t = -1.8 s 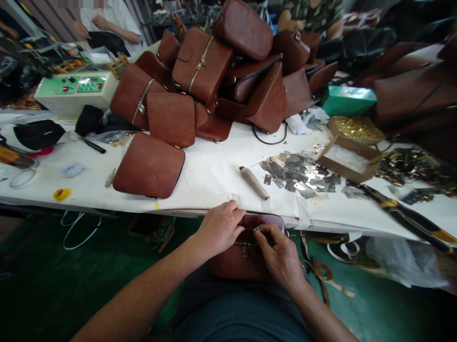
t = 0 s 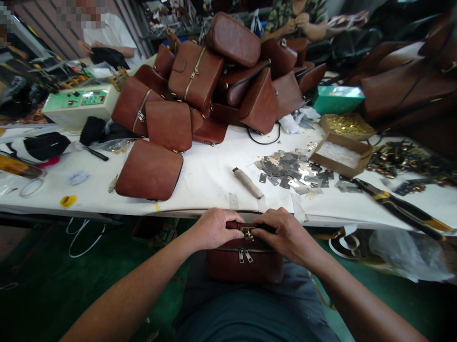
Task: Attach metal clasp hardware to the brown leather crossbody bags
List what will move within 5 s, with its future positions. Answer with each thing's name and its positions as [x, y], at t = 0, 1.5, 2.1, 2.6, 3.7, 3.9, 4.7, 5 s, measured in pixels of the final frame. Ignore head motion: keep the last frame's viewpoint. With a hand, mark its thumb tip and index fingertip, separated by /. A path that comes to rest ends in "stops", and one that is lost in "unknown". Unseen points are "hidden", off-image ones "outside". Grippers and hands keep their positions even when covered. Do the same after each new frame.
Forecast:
brown leather crossbody bag: [244, 255] [245, 252] [245, 252] [245, 255] [237, 253] [230, 253] [236, 271] [243, 259]
left hand: [241, 234]/[246, 227] [241, 228]/[253, 225] [240, 228]/[251, 223] [242, 231]/[248, 225] [233, 234]/[241, 232] [219, 254]/[223, 244] [241, 241]/[236, 240] [245, 236]/[242, 238]
right hand: [253, 229]/[249, 229] [248, 226]/[252, 241] [247, 225]/[246, 236] [248, 225]/[248, 241] [258, 227]/[261, 217] [236, 238]/[234, 229] [253, 233]/[249, 240] [261, 235]/[256, 227]

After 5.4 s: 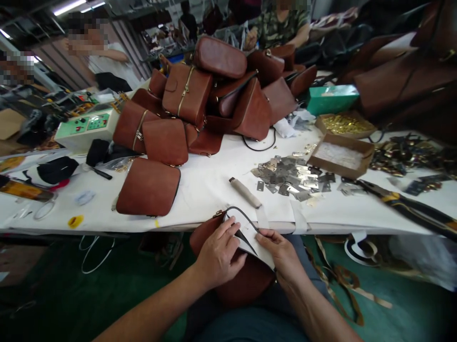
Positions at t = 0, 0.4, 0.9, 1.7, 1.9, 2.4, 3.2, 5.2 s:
small metal backing plate: hidden hidden hidden [288, 198] [248, 227] [246, 231] [246, 234] [242, 235]
tape-wrapped hand tool: [245, 193] [245, 193] [245, 193] [245, 193] [245, 193] [245, 193] [245, 193] [249, 221]
left hand: [243, 252]/[242, 248] [243, 255]/[244, 236] [239, 255]/[243, 236] [240, 255]/[243, 234] [239, 255]/[244, 233] [238, 254]/[244, 233] [239, 253]/[246, 234] [238, 253]/[240, 231]
right hand: [256, 235]/[261, 233] [253, 233]/[259, 232] [285, 198]/[287, 194] [292, 201]/[294, 200] [252, 228]/[254, 223] [249, 235]/[250, 235] [254, 234]/[249, 235] [229, 212]/[238, 226]

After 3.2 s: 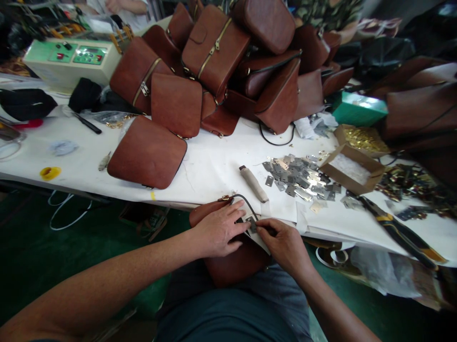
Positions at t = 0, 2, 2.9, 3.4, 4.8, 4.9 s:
brown leather crossbody bag: [233, 251] [230, 250] [231, 254] [263, 266] [262, 250] [262, 252]
tape-wrapped hand tool: [253, 183] [266, 215] [278, 243] [281, 218] stops
left hand: [241, 242]/[250, 225] [240, 242]/[245, 222] [245, 244]/[246, 225] [245, 240]/[241, 230] [262, 247]/[248, 231] [263, 245]/[249, 230]
right hand: [260, 227]/[253, 227] [258, 203]/[262, 219] [262, 239]/[267, 244] [276, 237]/[273, 231] [287, 201]/[290, 207] [300, 198]/[296, 211]

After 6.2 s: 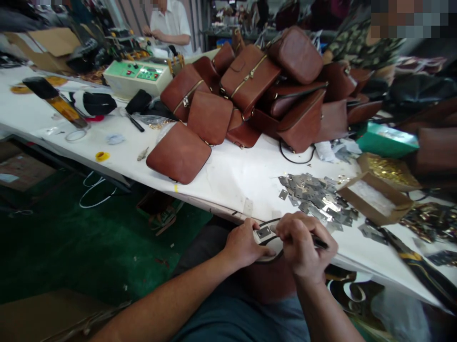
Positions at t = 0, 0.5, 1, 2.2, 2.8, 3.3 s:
brown leather crossbody bag: [267, 266] [273, 271] [289, 278] [262, 262] [256, 258] [257, 258]
small metal backing plate: [264, 232] [267, 237] [281, 242] [271, 232] [267, 230] hidden
tape-wrapped hand tool: [300, 237] [252, 184] [275, 187] stops
strip of white tape: hidden hidden [368, 285] [378, 295] [267, 246] [267, 236]
left hand: [273, 250]/[259, 229] [272, 251]/[265, 232] [275, 259]/[277, 251] [261, 247]/[270, 227] [261, 250]/[266, 225] [267, 235]/[265, 225]
right hand: [286, 219]/[287, 237] [249, 186]/[257, 187] [377, 288]/[373, 285] [381, 291]/[378, 306] [273, 239]/[277, 249] [275, 237]/[277, 243]

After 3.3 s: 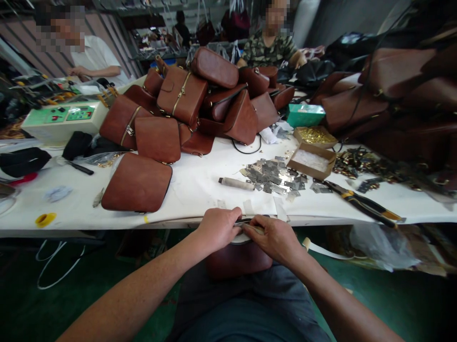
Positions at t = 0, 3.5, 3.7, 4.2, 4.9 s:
brown leather crossbody bag: [137, 183] [137, 183] [137, 183] [143, 183] [239, 244]
left hand: [241, 228]/[237, 220] [222, 213]/[225, 214] [167, 193]/[159, 181] [117, 185]/[120, 188] [194, 216]/[202, 213]
right hand: [247, 227]/[251, 231] [275, 167]/[273, 170] [219, 187]/[218, 187] [210, 191]/[208, 191] [261, 224]/[255, 220]

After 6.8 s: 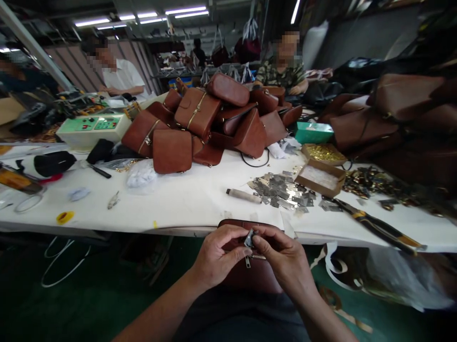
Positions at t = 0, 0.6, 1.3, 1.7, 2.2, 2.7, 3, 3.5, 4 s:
gold metal clasp: [250, 239] [250, 245] [247, 241] [247, 241] [247, 245] [246, 241] [246, 243] [248, 246] [252, 252]
left hand: [251, 250]/[251, 235] [254, 257]/[251, 242] [240, 242]/[245, 235] [250, 255]/[247, 235] [242, 243]/[240, 240] [241, 240]/[242, 235] [246, 253]/[245, 235] [244, 254]/[248, 237] [250, 254]/[249, 252]
right hand: [255, 237]/[252, 231] [256, 240]/[252, 238] [246, 250]/[244, 238] [253, 249]/[246, 237] [257, 250]/[250, 240] [255, 248]/[252, 240] [260, 262]/[256, 255] [263, 264]/[263, 258] [257, 257]/[253, 254]

